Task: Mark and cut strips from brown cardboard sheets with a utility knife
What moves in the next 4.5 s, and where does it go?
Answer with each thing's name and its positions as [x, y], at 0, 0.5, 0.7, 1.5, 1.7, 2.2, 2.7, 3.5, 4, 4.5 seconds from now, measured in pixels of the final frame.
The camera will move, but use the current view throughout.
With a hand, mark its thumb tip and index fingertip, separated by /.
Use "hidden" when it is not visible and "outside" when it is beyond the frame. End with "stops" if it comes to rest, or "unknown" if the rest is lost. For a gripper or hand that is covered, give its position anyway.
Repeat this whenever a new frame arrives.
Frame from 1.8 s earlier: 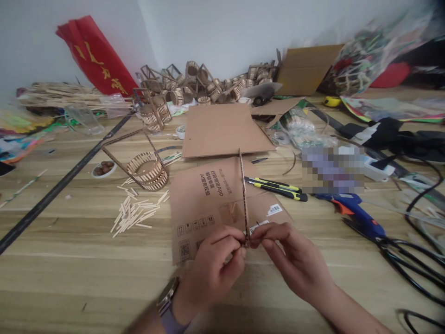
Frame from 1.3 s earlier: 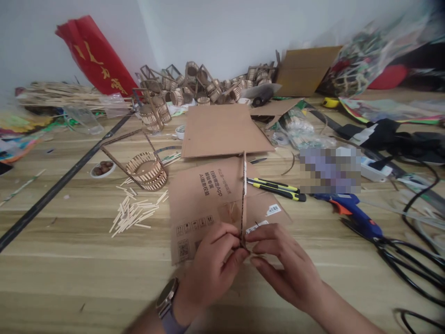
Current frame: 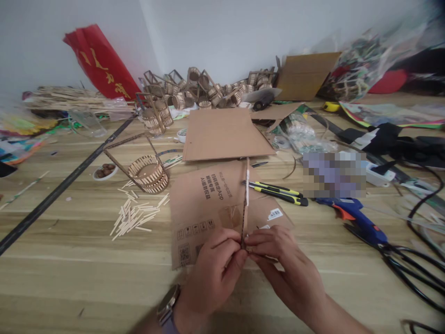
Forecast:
narrow corrugated cardboard strip: [245, 215] [241, 219] [238, 222] [236, 225] [241, 225] [242, 231] [246, 233] [245, 235] [242, 238] [244, 239]
thin brown and white paper liner strip: hidden hidden hidden hidden [273, 251] [289, 241] [288, 248] [299, 255] [285, 252] [293, 236]
left hand: [243, 249]/[247, 263] [245, 252]/[248, 260] [247, 250]/[245, 255] [245, 246]/[245, 256] [241, 249]/[247, 264] [247, 250]/[245, 262] [244, 254]/[243, 274] [242, 252]/[239, 267] [246, 250]/[240, 264] [242, 255]/[239, 271]
right hand: [254, 251]/[252, 255] [264, 242]/[264, 246] [258, 250]/[257, 257] [256, 250]/[251, 250] [252, 249]/[247, 249] [265, 239]/[256, 242] [262, 245]/[256, 248] [258, 247]/[256, 252] [257, 253]/[257, 256] [264, 242]/[261, 245]

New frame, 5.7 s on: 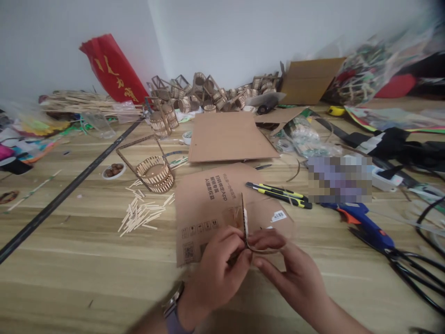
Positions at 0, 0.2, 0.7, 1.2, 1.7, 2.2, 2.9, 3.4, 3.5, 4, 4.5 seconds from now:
narrow corrugated cardboard strip: [246, 237] [245, 237] [243, 241] [247, 241] [246, 241] [245, 240] [246, 242] [245, 243] [247, 244] [245, 244] [242, 284]
thin brown and white paper liner strip: [277, 249] [303, 244] [301, 254] [291, 231] [305, 253] [318, 251] [295, 235] [309, 247] [316, 239] [303, 247] [332, 254]
left hand: [247, 248]/[246, 261] [243, 249]/[243, 265] [253, 250]/[239, 263] [246, 249]/[241, 269] [249, 247]/[247, 264] [258, 252]/[244, 260] [252, 252]/[241, 265] [244, 251]/[239, 263] [245, 253]/[238, 266] [248, 251]/[242, 265] [253, 252]/[243, 263]
right hand: [253, 253]/[256, 253] [256, 246]/[254, 248] [260, 250]/[257, 251] [274, 235]/[266, 242] [255, 254]/[254, 249] [263, 247]/[261, 248] [264, 242]/[259, 243] [259, 246]/[255, 248] [263, 242]/[259, 244] [255, 252]/[251, 251] [267, 254]/[256, 247]

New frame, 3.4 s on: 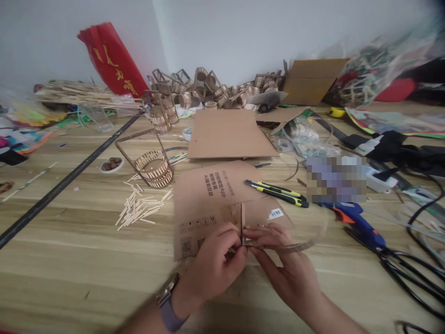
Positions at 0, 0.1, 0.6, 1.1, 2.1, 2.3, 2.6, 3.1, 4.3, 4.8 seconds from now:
narrow corrugated cardboard strip: [243, 239] [245, 240] [243, 240] [239, 278] [223, 300] [221, 304] [222, 306] [223, 311] [216, 277] [214, 270]
thin brown and white paper liner strip: [306, 244] [313, 236] [299, 244] [328, 251] [314, 240] [316, 224] [319, 225] [298, 217] [239, 208] [218, 229]
left hand: [242, 247]/[236, 259] [242, 249]/[236, 261] [245, 247]/[239, 261] [250, 248]/[240, 259] [246, 247]/[246, 262] [245, 250]/[243, 268] [249, 248]/[242, 262] [251, 252]/[243, 261] [233, 227]/[233, 227] [232, 217]/[228, 217]
right hand: [256, 242]/[253, 245] [260, 238]/[256, 241] [252, 248]/[249, 247] [264, 251]/[254, 243] [257, 246]/[250, 244] [266, 241]/[257, 240] [260, 248]/[253, 243] [262, 242]/[251, 242] [262, 237]/[248, 231] [255, 246]/[247, 247]

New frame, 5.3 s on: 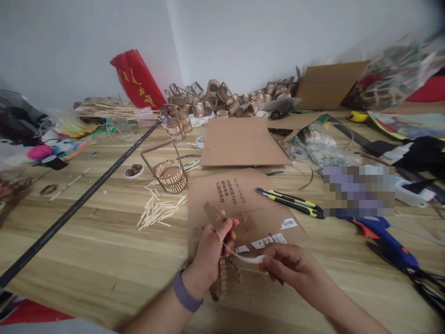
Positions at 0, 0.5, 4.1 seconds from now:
narrow corrugated cardboard strip: [222, 264] [218, 255] [211, 155]
thin brown and white paper liner strip: [247, 259] [362, 146] hidden
left hand: [234, 218]/[235, 225] [220, 213]/[225, 216] [235, 162]/[246, 160]
right hand: [259, 256]/[264, 275] [386, 162]/[375, 171] [296, 227]/[289, 224]

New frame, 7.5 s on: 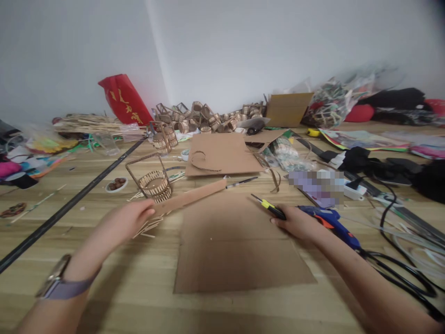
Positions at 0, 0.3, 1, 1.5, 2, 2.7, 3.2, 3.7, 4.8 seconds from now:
printed brown cardboard sheet: [236, 241] [234, 245] [231, 213] stops
yellow and black utility knife: [272, 209] [269, 197] [251, 207] [245, 192] stops
wide flat cardboard strip: [188, 198] [197, 208] [250, 268] [243, 267] [243, 243] [238, 233] stops
black and silver pen: [241, 182] [241, 182] [241, 182] [237, 179] [282, 205] [290, 223] [284, 225] [288, 226] [291, 226]
left hand: [153, 208]/[151, 216] [160, 224]/[163, 227] [211, 284]/[225, 253] [216, 285]/[225, 250] [212, 255]/[220, 232] [197, 239]/[206, 231] [189, 245]/[197, 234] [189, 245]/[197, 236] [187, 247]/[196, 239]
right hand: [273, 219]/[272, 216] [264, 204]/[270, 204] [255, 216]/[252, 204] [242, 186]/[242, 180] [275, 203]/[266, 199] [287, 227]/[281, 224] [284, 228]/[281, 224] [292, 231]/[284, 229] [292, 231]/[287, 231]

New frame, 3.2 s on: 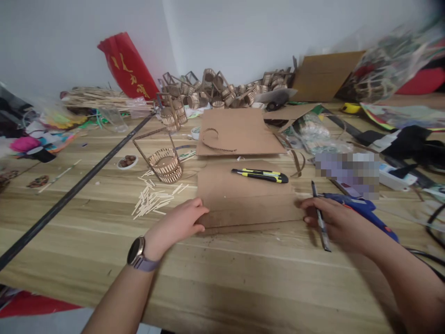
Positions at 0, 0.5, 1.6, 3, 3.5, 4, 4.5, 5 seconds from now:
left hand: [200, 225]/[208, 215] [201, 224]/[209, 216] [198, 226]/[207, 219] [201, 228]/[208, 221] [200, 228]/[207, 222] [200, 226]/[208, 221] [201, 226]/[211, 218] [224, 221]/[231, 222]
right hand: [305, 216]/[301, 211] [314, 220]/[304, 216] [314, 220]/[308, 219] stops

